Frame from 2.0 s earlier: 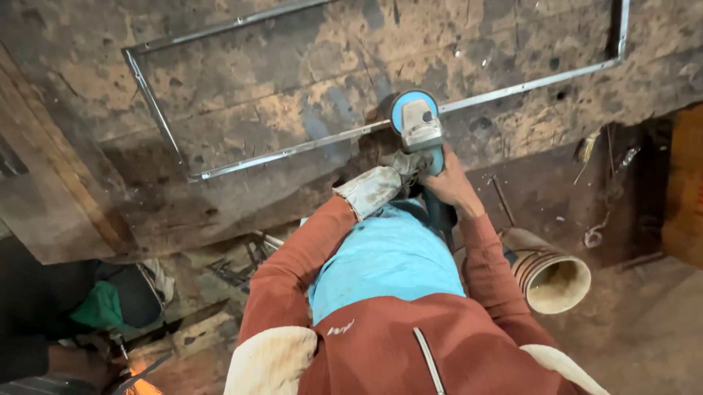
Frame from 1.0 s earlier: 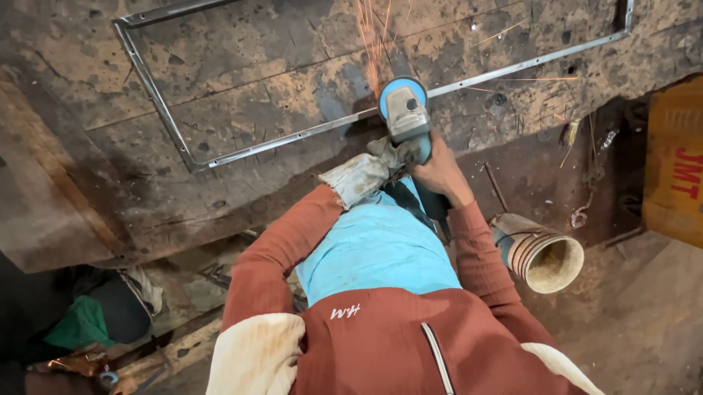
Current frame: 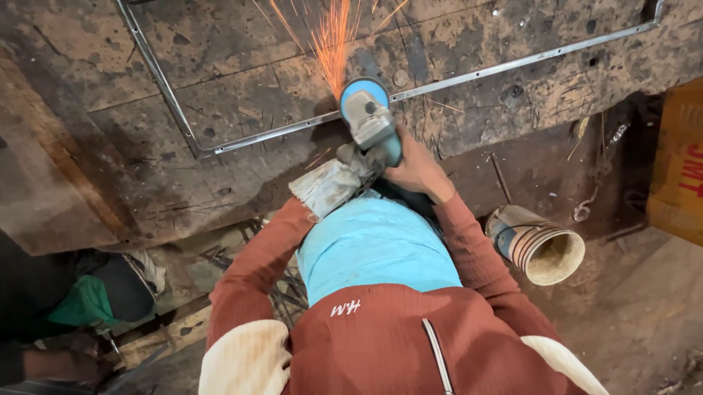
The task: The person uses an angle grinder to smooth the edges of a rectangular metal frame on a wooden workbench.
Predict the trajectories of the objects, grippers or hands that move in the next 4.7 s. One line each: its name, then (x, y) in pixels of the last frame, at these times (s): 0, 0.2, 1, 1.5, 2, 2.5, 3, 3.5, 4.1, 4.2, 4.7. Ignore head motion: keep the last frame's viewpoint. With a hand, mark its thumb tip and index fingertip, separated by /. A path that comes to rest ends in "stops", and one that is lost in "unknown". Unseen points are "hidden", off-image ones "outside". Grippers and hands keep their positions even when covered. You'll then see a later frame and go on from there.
angle grinder with blue disc: (380, 139) (415, 138) (366, 139) (445, 135) (434, 132) (438, 128) (447, 130) (465, 119) (454, 124) (458, 123) (492, 116)
left hand: (375, 169)/(378, 171) (383, 176)/(386, 179) (370, 162)/(374, 166) (401, 163)/(402, 162) (399, 163)/(401, 164) (404, 161)/(407, 160) (410, 157)/(414, 156) (429, 149)/(434, 146) (439, 145)/(445, 142) (441, 145)/(447, 142) (452, 146)/(459, 143)
right hand: (377, 167)/(391, 122) (406, 162)/(420, 124) (369, 169)/(378, 125) (435, 157)/(446, 131) (429, 151)/(440, 120) (437, 150)/(449, 120) (443, 149)/(456, 121) (455, 139)/(471, 111) (451, 147)/(467, 120) (454, 146)/(471, 112) (484, 134)/(501, 109)

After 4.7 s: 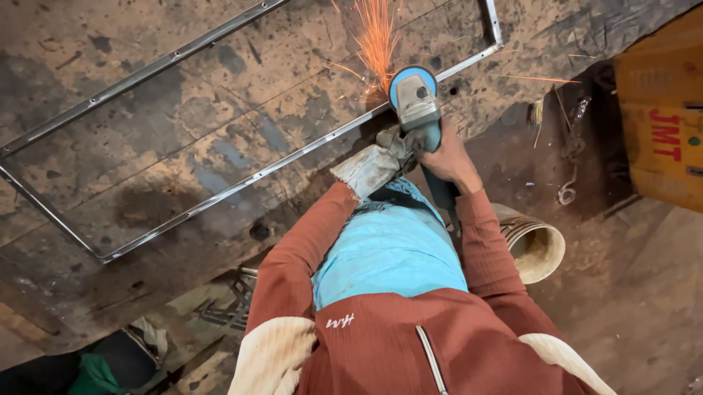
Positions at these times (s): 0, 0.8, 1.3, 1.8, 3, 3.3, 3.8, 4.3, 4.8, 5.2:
angle grinder with blue disc: (424, 127) (429, 122) (405, 125) (405, 117) (467, 99) (458, 102) (364, 144) (427, 112) (412, 34) (359, 26)
left hand: (396, 161)/(402, 157) (394, 160)/(402, 153) (379, 166)/(388, 158) (381, 155)/(391, 145) (426, 122)/(429, 116) (420, 137)/(423, 134) (367, 162)/(372, 163) (395, 154)/(398, 157) (385, 101)/(389, 103) (352, 76)/(358, 77)
right hand: (418, 148)/(429, 121) (422, 143)/(433, 111) (401, 150)/(409, 113) (401, 142)/(410, 107) (461, 118)/(471, 90) (450, 121)/(461, 90) (371, 167)/(376, 127) (419, 130)/(425, 97) (407, 60)/(407, 28) (356, 54)/(354, 11)

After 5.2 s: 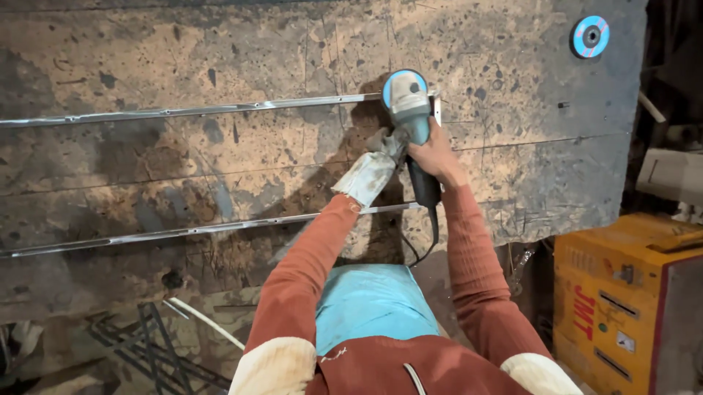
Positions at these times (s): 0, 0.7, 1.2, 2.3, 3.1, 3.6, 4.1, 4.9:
angle grinder with blue disc: (415, 125) (395, 121) (400, 125) (392, 124) (409, 127) (422, 127) (451, 130) (455, 133)
left hand: (395, 155)/(398, 158) (374, 149)/(377, 151) (382, 146)/(385, 149) (371, 150)/(373, 152) (386, 150)/(388, 153) (392, 158)/(393, 160) (405, 163)/(405, 167) (406, 159)/(411, 153)
right hand: (409, 141)/(416, 115) (387, 136)/(397, 114) (391, 141)/(400, 118) (380, 139)/(390, 121) (398, 142)/(411, 120) (412, 143)/(426, 121) (438, 145)/(450, 128) (447, 149)/(454, 131)

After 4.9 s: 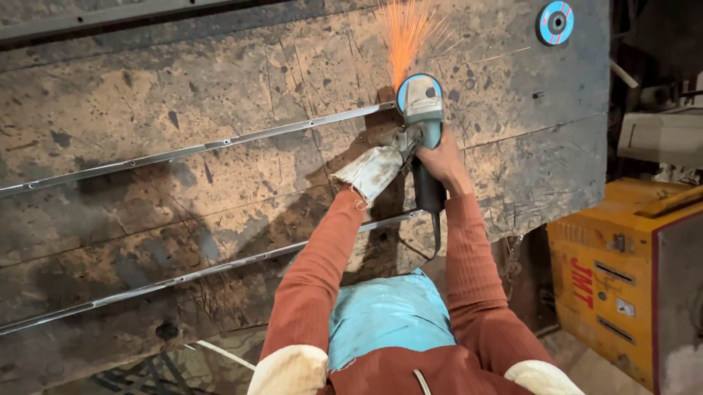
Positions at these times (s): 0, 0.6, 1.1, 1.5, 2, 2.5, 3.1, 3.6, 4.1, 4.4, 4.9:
angle grinder with blue disc: (426, 129) (367, 138) (420, 126) (433, 173) (447, 243) (439, 235) (425, 242) (436, 236) stops
left hand: (383, 162)/(387, 154) (329, 174)/(335, 164) (385, 163)/(387, 159) (398, 211)/(401, 214) (409, 264)/(411, 267) (401, 248)/(407, 253) (388, 251)/(396, 258) (394, 246)/(402, 252) stops
right hand: (420, 147)/(425, 128) (368, 160)/(379, 126) (410, 141)/(420, 124) (427, 189)/(429, 174) (433, 254)/(439, 239) (428, 252)/(436, 230) (416, 258)/(425, 232) (426, 252)/(434, 232) stops

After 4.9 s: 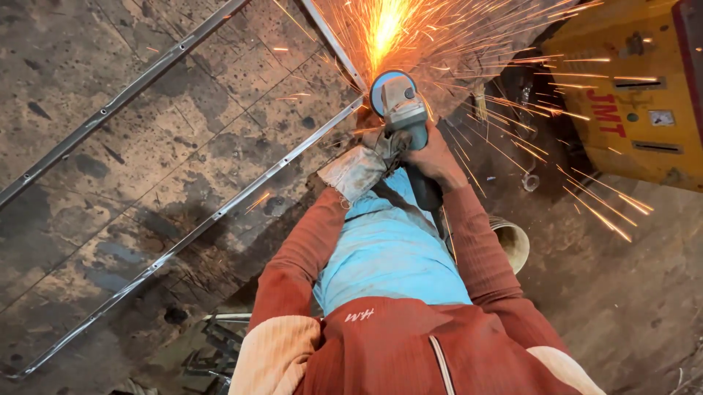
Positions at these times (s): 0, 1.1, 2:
angle grinder with blue disc: (412, 127) (407, 130) (450, 112)
left hand: (376, 157)/(385, 158) (378, 158)/(386, 156) (414, 165)/(423, 163)
right hand: (399, 153)/(409, 121) (396, 155)/(408, 113) (447, 144)/(462, 96)

